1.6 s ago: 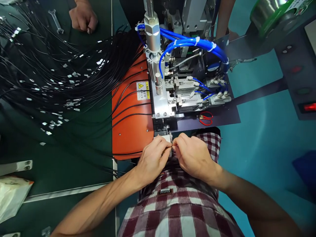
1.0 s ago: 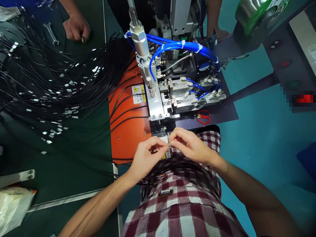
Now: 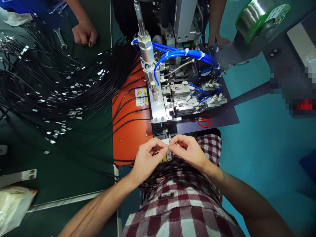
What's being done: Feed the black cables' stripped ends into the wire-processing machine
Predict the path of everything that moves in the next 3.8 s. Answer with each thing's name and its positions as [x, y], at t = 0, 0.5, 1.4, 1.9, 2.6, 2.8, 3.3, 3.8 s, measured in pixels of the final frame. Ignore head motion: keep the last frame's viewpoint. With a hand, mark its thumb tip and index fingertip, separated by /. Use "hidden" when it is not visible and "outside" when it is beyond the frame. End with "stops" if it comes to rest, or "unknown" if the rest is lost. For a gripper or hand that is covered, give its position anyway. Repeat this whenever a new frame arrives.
left hand: [169, 148]/[168, 151] [169, 148]/[168, 151] [167, 142]/[165, 144] [165, 141]/[164, 142] stops
right hand: [169, 146]/[171, 149] [168, 148]/[171, 149] [167, 142]/[168, 145] [167, 144]/[166, 146] [165, 142]/[166, 142] [165, 141]/[166, 143] stops

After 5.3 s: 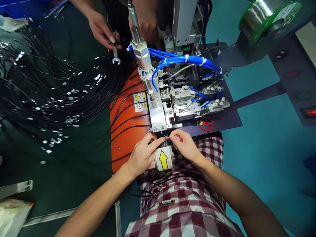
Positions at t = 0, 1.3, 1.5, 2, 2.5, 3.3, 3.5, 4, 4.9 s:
right hand: [169, 135]/[171, 139] [168, 134]/[170, 138] [169, 135]/[170, 138] [170, 135]/[170, 139] [171, 136]/[170, 139] [170, 135]/[170, 139] [170, 136]/[171, 140] [171, 135]/[171, 133] [171, 136]/[171, 139]

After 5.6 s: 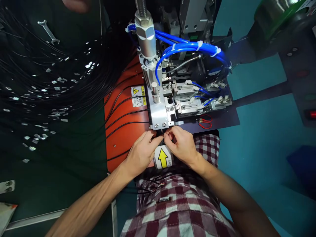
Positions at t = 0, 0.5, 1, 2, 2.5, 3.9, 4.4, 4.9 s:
black cable with stripped end: [109, 160] [110, 160] [110, 161] [111, 161] [112, 160] [115, 160] [109, 165] [105, 144]
left hand: [156, 142]/[163, 137] [156, 142]/[164, 137] [156, 143]/[164, 136] [157, 145]/[163, 136] [159, 145]/[164, 136] [157, 143]/[164, 136] [152, 146]/[159, 136] [146, 152]/[147, 138]
right hand: [166, 134]/[167, 137] [166, 135]/[165, 135] [171, 133]/[170, 136] [172, 136]/[171, 138] [173, 136]/[171, 137] [169, 130]/[170, 137] [169, 131]/[169, 137] [177, 131]/[173, 135]

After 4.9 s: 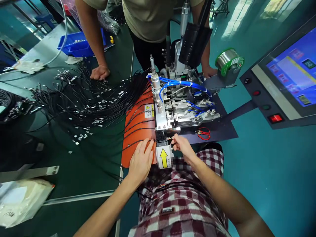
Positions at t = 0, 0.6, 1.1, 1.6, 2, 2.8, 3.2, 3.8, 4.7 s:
black cable with stripped end: hidden [117, 176] [123, 163] [125, 162] [125, 160] stops
left hand: [151, 152]/[152, 141] [140, 180]/[147, 178] [152, 165]/[156, 164] [166, 153]/[166, 156] [169, 152]/[165, 154] [167, 151]/[165, 150] [165, 148]/[164, 153] [167, 150]/[167, 149] [170, 158]/[170, 157]
right hand: [174, 135]/[172, 140] [188, 153]/[189, 157] [170, 155]/[170, 156] [177, 148]/[176, 149] [171, 149]/[171, 150] [166, 151]/[167, 153] [166, 153]/[168, 156] [168, 152]/[168, 154] [171, 150]/[173, 156]

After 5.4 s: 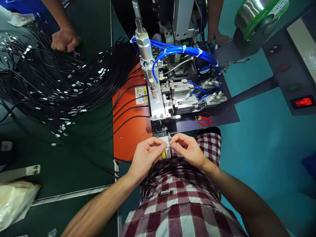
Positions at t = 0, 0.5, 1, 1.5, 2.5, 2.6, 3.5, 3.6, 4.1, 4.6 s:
black cable with stripped end: [116, 159] [114, 159] [115, 160] [115, 160] [114, 160] [114, 160] [115, 162] [115, 162] [116, 157] [116, 152]
left hand: [167, 144]/[165, 148] [165, 143]/[164, 146] [167, 146]/[165, 150] [168, 148]/[167, 151] [164, 143]/[163, 145] [165, 143]/[163, 146] [166, 144]/[164, 146] [165, 142]/[164, 146] [167, 150]/[170, 151] [158, 133]/[163, 130]
right hand: [171, 143]/[171, 145] [166, 145]/[168, 146] [169, 145]/[170, 148] [169, 146]/[171, 149] [167, 145]/[168, 148] [167, 144]/[169, 148] [168, 145]/[170, 149] [169, 147]/[170, 151] [169, 141]/[173, 144] [168, 127]/[170, 130]

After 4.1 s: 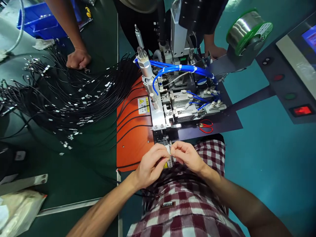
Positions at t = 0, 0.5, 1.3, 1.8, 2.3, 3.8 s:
black cable with stripped end: [118, 168] [119, 163] stops
left hand: [168, 160]/[171, 161] [159, 142]/[164, 139] [160, 143]/[165, 137] [157, 146]/[165, 137] [157, 146]/[165, 138] [158, 144]/[164, 139]
right hand: [170, 150]/[174, 154] [169, 136]/[171, 139] [169, 135]/[171, 139] [170, 136]/[171, 139] [171, 136]/[171, 140] [171, 135]/[171, 135]

